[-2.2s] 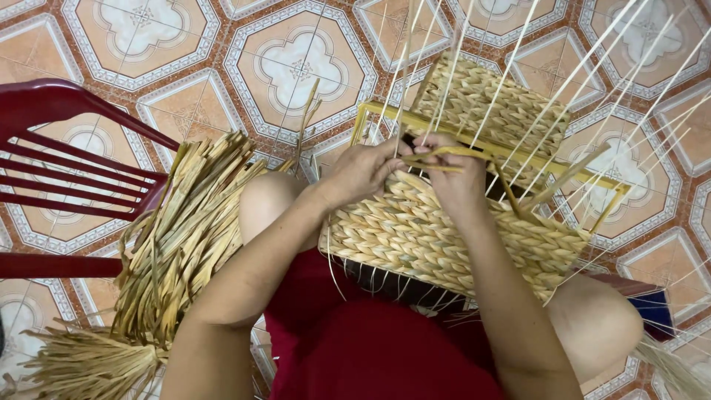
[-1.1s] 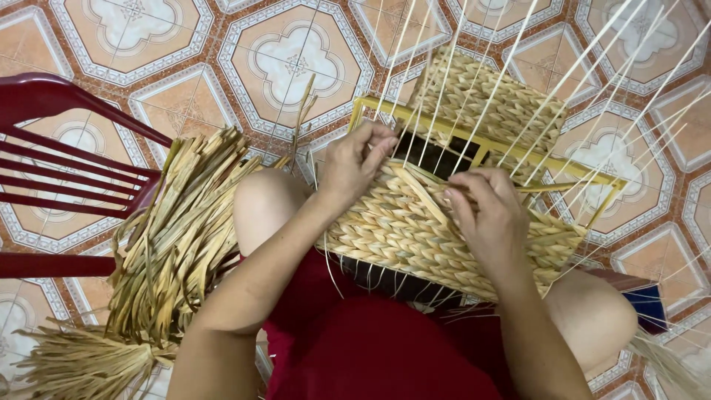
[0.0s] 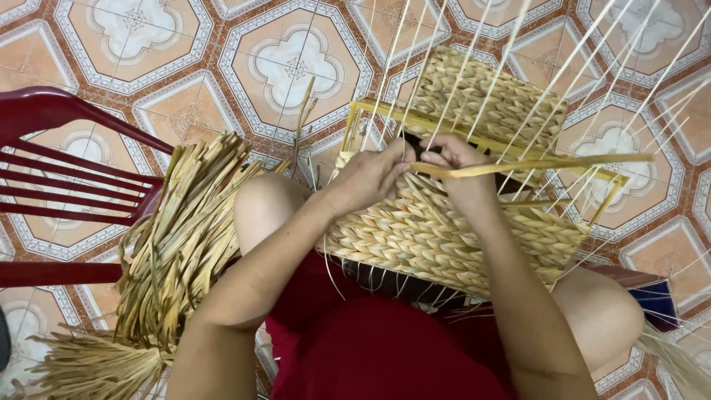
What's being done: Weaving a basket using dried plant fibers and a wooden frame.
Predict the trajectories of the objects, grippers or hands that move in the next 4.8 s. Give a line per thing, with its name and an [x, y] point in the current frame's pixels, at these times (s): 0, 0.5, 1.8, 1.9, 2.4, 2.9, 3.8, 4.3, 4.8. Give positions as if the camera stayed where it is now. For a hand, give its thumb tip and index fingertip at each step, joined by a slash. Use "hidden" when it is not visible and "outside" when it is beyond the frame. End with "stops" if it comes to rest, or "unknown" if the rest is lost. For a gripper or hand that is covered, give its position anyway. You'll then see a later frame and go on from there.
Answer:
wide pale dried fiber strip: hidden hidden hidden hidden hidden hidden hidden [261, 150] [518, 255]
narrow tan dried fiber strip: [522, 166] [560, 162] [468, 171] [525, 169] [484, 160] [521, 179] [466, 232] stops
left hand: [410, 163]/[406, 164] [416, 164]/[412, 164] [439, 179]/[430, 176] [436, 171]/[423, 172] [435, 165]/[434, 162] [445, 178]/[447, 178] [206, 227]/[198, 224] [235, 200]/[247, 200] [418, 250]/[423, 246]
right hand: [429, 157]/[426, 143] [475, 175]/[463, 163] [469, 181]/[476, 173] [472, 180]/[479, 173] [479, 168]/[471, 163] [454, 189]/[471, 179] [534, 233]/[531, 227] [520, 239]/[517, 226] [571, 227]/[562, 226]

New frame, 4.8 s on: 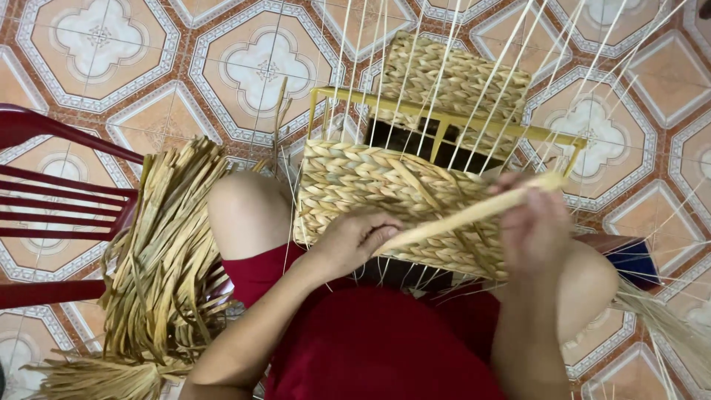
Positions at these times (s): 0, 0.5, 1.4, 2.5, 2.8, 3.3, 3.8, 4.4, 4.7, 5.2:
wide pale dried fiber strip: [472, 213] hidden hidden [437, 180] [437, 180] [437, 180] [478, 172] [525, 106] [540, 143] [549, 91]
narrow tan dried fiber strip: [433, 202] [433, 202] [435, 228] [481, 120] [475, 159] [460, 170] [458, 204] stops
left hand: [392, 229]/[398, 226] [393, 158]/[394, 147] [403, 155]/[395, 150] [410, 147]/[408, 146] [418, 156]/[416, 155] [404, 143]/[407, 136] [423, 163]/[432, 154] [426, 152]/[423, 153] [426, 161]/[426, 156] [429, 175]/[419, 174]

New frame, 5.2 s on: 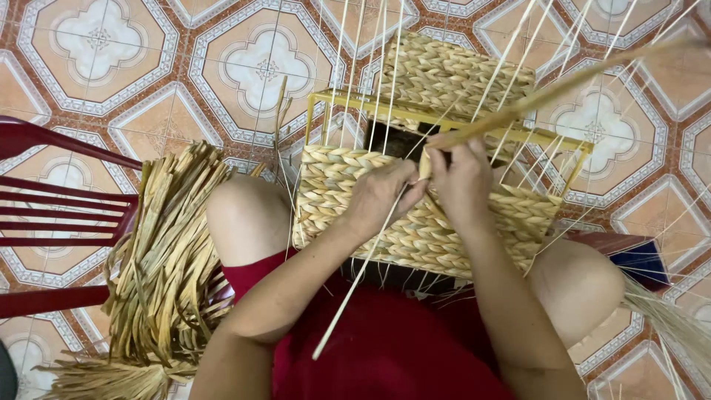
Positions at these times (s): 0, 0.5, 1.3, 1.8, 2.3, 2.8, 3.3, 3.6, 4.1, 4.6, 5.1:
wide pale dried fiber strip: [539, 98] [426, 88] [476, 160] [482, 174] [492, 210] [515, 209] [494, 200] [494, 200] [494, 200] [487, 210] [544, 157]
narrow tan dried fiber strip: [450, 216] [450, 216] [450, 216] [450, 216] [450, 216] [457, 223] [489, 165] [518, 182] [495, 186] [502, 188] [482, 200]
left hand: [424, 181]/[414, 180] [427, 161]/[424, 162] [394, 144]/[402, 138] [406, 143]/[406, 137] [402, 139]/[403, 135] [420, 162]/[434, 152] [450, 176]/[449, 163] [444, 170]/[438, 166] [445, 168]/[451, 166] [460, 163]/[459, 162] [462, 173]/[451, 174]
right hand: [438, 149]/[444, 141] [451, 155]/[456, 133] [492, 180]/[488, 175] [499, 199]/[492, 194] [518, 224]/[516, 218] [474, 236]/[470, 222] [499, 180]/[496, 166] [465, 174]/[461, 160] [492, 189]/[492, 180] [498, 210]/[509, 194] [493, 192]/[492, 183]

